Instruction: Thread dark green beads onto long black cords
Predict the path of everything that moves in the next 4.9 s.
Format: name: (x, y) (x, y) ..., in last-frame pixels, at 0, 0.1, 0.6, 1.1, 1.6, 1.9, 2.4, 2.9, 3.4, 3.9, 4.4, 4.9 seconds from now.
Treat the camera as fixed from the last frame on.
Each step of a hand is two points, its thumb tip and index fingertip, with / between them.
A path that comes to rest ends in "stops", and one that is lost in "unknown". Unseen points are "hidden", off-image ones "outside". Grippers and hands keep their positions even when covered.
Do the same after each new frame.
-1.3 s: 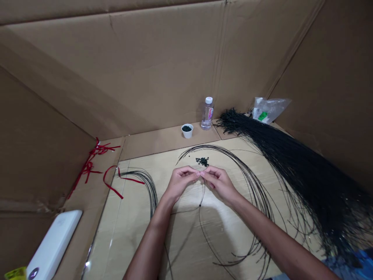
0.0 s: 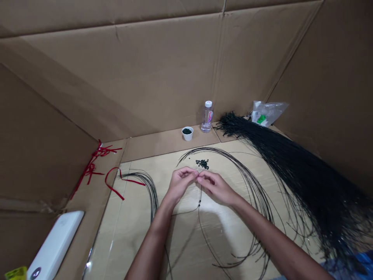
dark green bead: hidden hidden hidden (196, 165) (199, 173) (200, 173) stops
left hand: (199, 174)/(198, 175) (201, 174)/(200, 175) (188, 160)/(191, 159) (198, 165)/(198, 166) (200, 172)/(201, 172) (202, 173)/(202, 173) (202, 173)/(202, 174) (203, 174)/(202, 175) (202, 175)/(201, 175) (201, 177)/(201, 178) stops

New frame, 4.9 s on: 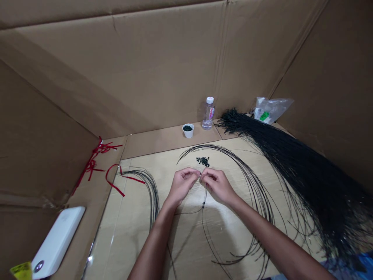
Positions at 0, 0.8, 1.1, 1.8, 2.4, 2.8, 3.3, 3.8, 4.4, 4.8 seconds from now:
dark green bead: (200, 173) (200, 174) (200, 174) (198, 174) (203, 199) (204, 194) (205, 194) (206, 197) hidden hidden
dark green bead: hidden hidden hidden hidden hidden hidden (199, 163) (200, 166) (201, 170) (203, 170)
left hand: (201, 174)/(201, 175) (201, 173)/(201, 176) (201, 173)/(201, 176) (200, 173)/(199, 175) (199, 174)/(198, 175) (199, 166)/(200, 168) (200, 165)/(201, 165) (200, 168)/(201, 166) (202, 171)/(202, 168) (203, 172)/(202, 170)

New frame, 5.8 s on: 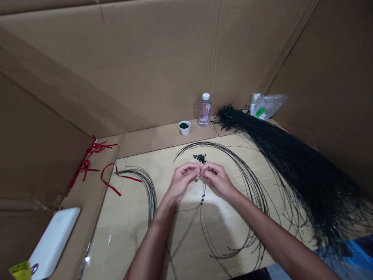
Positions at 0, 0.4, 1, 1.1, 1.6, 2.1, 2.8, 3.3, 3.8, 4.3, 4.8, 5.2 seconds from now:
long black cord with beads: (202, 202) (201, 202) (201, 203) (201, 202) (200, 201) (200, 201) (197, 196) (200, 197) (200, 197) (201, 199) stops
dark green bead: (200, 168) (200, 168) (200, 169) (202, 195) (201, 194) (201, 195) (199, 187) hidden hidden hidden hidden hidden
left hand: (202, 171)/(201, 168) (201, 170)/(201, 168) (201, 171)/(202, 170) (200, 171)/(200, 169) (199, 169)/(199, 169) (200, 168)/(200, 171) (194, 163)/(194, 168) (194, 160)/(193, 161) (198, 163)/(196, 164) (198, 166)/(197, 164) stops

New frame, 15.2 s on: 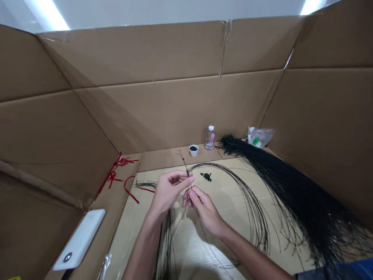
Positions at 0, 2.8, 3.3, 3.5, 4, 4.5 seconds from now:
long black cord with beads: (195, 204) (252, 184) (264, 178) (269, 175) hidden hidden
left hand: (197, 179)/(193, 178) (213, 138)/(208, 137) (225, 138)/(219, 139) (229, 133)/(223, 134) (223, 143)/(218, 144) (167, 193)/(162, 200)

